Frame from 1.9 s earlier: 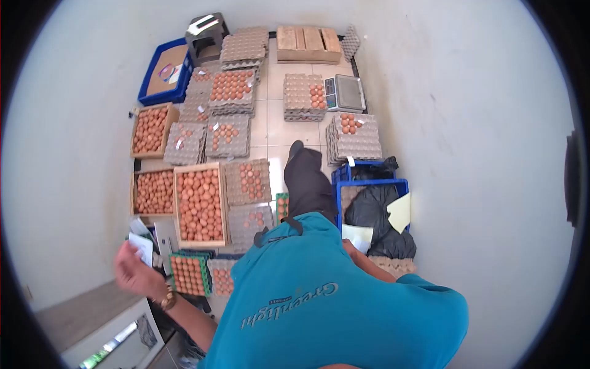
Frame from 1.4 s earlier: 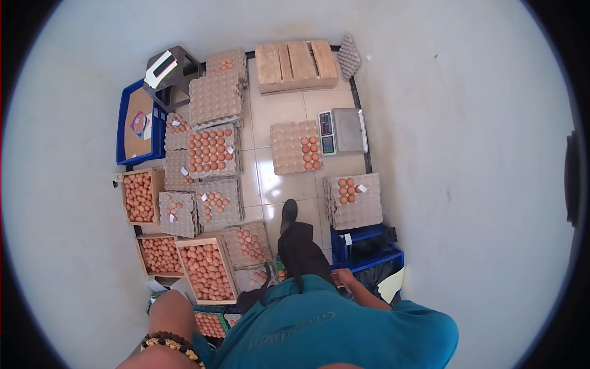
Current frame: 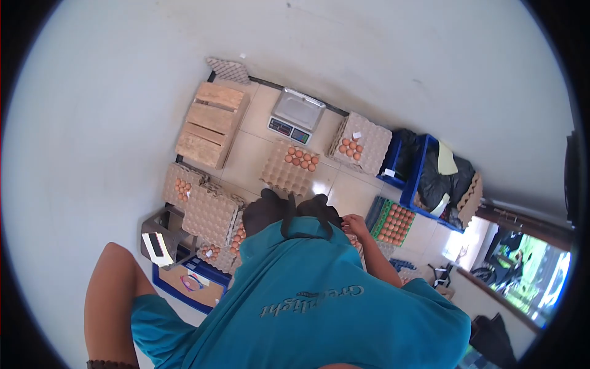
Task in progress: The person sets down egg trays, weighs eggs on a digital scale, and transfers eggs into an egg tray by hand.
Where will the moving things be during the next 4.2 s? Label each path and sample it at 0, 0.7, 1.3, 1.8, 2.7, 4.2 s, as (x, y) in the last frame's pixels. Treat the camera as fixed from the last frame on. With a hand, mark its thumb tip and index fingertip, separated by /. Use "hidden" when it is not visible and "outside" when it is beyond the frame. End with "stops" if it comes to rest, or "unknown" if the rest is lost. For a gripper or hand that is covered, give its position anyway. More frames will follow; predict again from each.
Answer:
stack of grey egg trays: (360, 144) (360, 144) (360, 144) (360, 144) (360, 144) (351, 155)
right hand: (346, 219)/(343, 220) (311, 237)/(309, 234) (309, 236)/(307, 232) (276, 211)/(276, 208) (351, 176)/(343, 171) (349, 181)/(343, 171)

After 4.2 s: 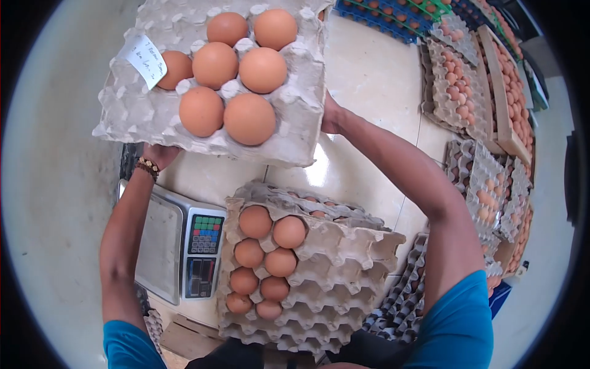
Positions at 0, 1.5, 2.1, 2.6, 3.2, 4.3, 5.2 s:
stack of grey egg trays: (219, 74) (397, 134) (428, 120) stops
white paper label: (146, 61) (146, 61) (146, 61) (449, 155) (407, 353) hidden hidden
left hand: (152, 119)/(175, 116) (307, 153)/(312, 152) (231, 88)/(240, 88) (449, 177)/(440, 149) unknown
right hand: (311, 71)/(283, 95) (465, 163)/(431, 162) (513, 152)/(485, 148) (481, 241)/(486, 222) (469, 234)/(470, 215) unknown

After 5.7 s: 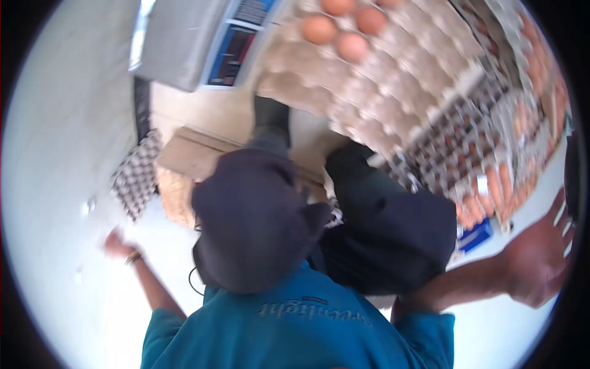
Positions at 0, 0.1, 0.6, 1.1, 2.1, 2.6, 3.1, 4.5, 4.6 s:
brown cardboard egg tray: hidden hidden hidden hidden hidden (406, 341) (399, 301) (103, 304) (113, 256)
left hand: (109, 231)/(111, 230) (166, 201)/(145, 196) (189, 198)/(151, 181) (176, 193)/(140, 177) (178, 191)/(140, 180) (171, 192)/(145, 183) (177, 201)/(181, 199) (116, 309)/(92, 293) (129, 278)/(114, 264)

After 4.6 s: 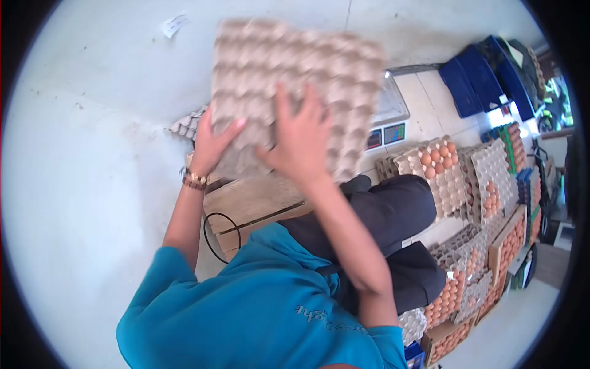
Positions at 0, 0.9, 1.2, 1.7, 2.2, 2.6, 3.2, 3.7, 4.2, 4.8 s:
brown cardboard egg tray: (293, 100) (241, 167) (239, 166) (239, 162) (244, 161) (250, 130) stops
brown egg: hidden hidden hidden hidden hidden hidden (489, 214) (491, 216) (494, 213) (491, 199)
brown egg: (488, 203) (488, 203) (488, 203) (488, 203) (488, 203) (488, 203) (488, 203) (488, 203) (498, 197) (489, 173)
left hand: (244, 122)/(235, 98) (212, 187)/(197, 185) (214, 186)/(197, 184) (213, 181)/(195, 179) (211, 165)/(191, 158) (444, 123)/(448, 89) (452, 191)/(459, 182) (460, 186)/(464, 176) (482, 180)/(490, 170) (501, 160)/(501, 176)
right hand: (263, 144)/(285, 83) (254, 178)/(267, 149) (258, 173)/(271, 147) (266, 151)/(268, 142) (307, 137)/(320, 119) (494, 189)/(494, 185) (490, 212)/(489, 218) (498, 209)/(492, 209) (505, 197)/(501, 197) (505, 199)/(500, 185)

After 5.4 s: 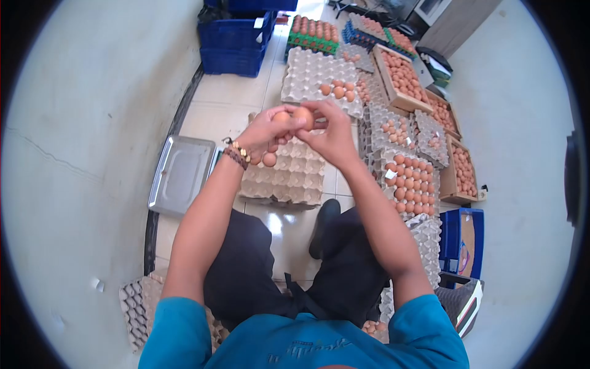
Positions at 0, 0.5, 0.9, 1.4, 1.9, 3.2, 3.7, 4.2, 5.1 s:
brown egg: (303, 118) (183, 175) (186, 195) (172, 193) (172, 193) (172, 193) (172, 193) (172, 193) (152, 237)
brown egg: (281, 119) (172, 176) (176, 186) (181, 197) (186, 207) (160, 253) (150, 290) (159, 293) (159, 293)
left hand: (301, 120)/(302, 118) (187, 172)/(184, 174) (191, 194)/(182, 189) (177, 212)/(176, 213) (189, 207)/(182, 200) (165, 254)/(152, 252) (155, 292)/(144, 289) (153, 251)/(141, 242) (160, 237)/(147, 230)
right hand: (298, 129)/(304, 107) (339, 111)/(341, 97) (350, 110)/(349, 102) (365, 104)/(360, 97) (367, 105)/(361, 100) (344, 108)/(339, 103) (338, 116)/(335, 110) (327, 120)/(324, 114) (324, 121)/(322, 117)

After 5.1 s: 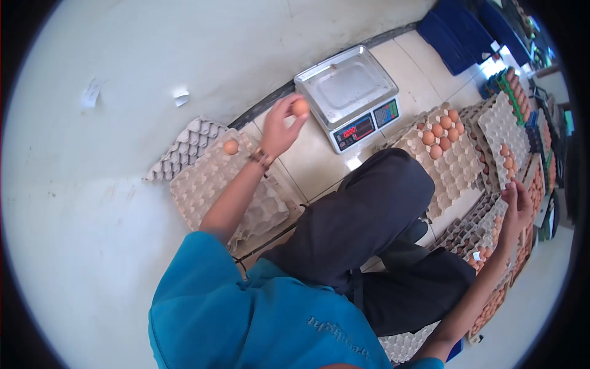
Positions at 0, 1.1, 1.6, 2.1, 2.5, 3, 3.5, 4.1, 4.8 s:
brown egg: (300, 107) hidden hidden (233, 147) stops
brown egg: (508, 163) (512, 164) (515, 164) (475, 144) stops
brown egg: (504, 151) (504, 151) (504, 151) (504, 151) (504, 150) (519, 160) (512, 168) (499, 181) (479, 163)
brown egg: (511, 155) (511, 155) (511, 155) (511, 155) (511, 155) (511, 155) (513, 154) (508, 162) (501, 134)
left hand: (308, 115)/(301, 97) (281, 169)/(284, 152) (318, 143)/(324, 128) (500, 153)/(506, 139) (472, 186)/(480, 173) (479, 197)/(484, 179) (478, 192)/(485, 176) (513, 175)/(516, 163) (506, 124)/(506, 127)
right hand: (513, 184)/(512, 179) (511, 172)/(515, 167) (513, 164)/(516, 161) (472, 149)/(481, 140) (507, 151)/(512, 147) (526, 158)/(522, 155) (511, 159)/(514, 154) (527, 167)/(507, 163) (485, 167)/(490, 158)

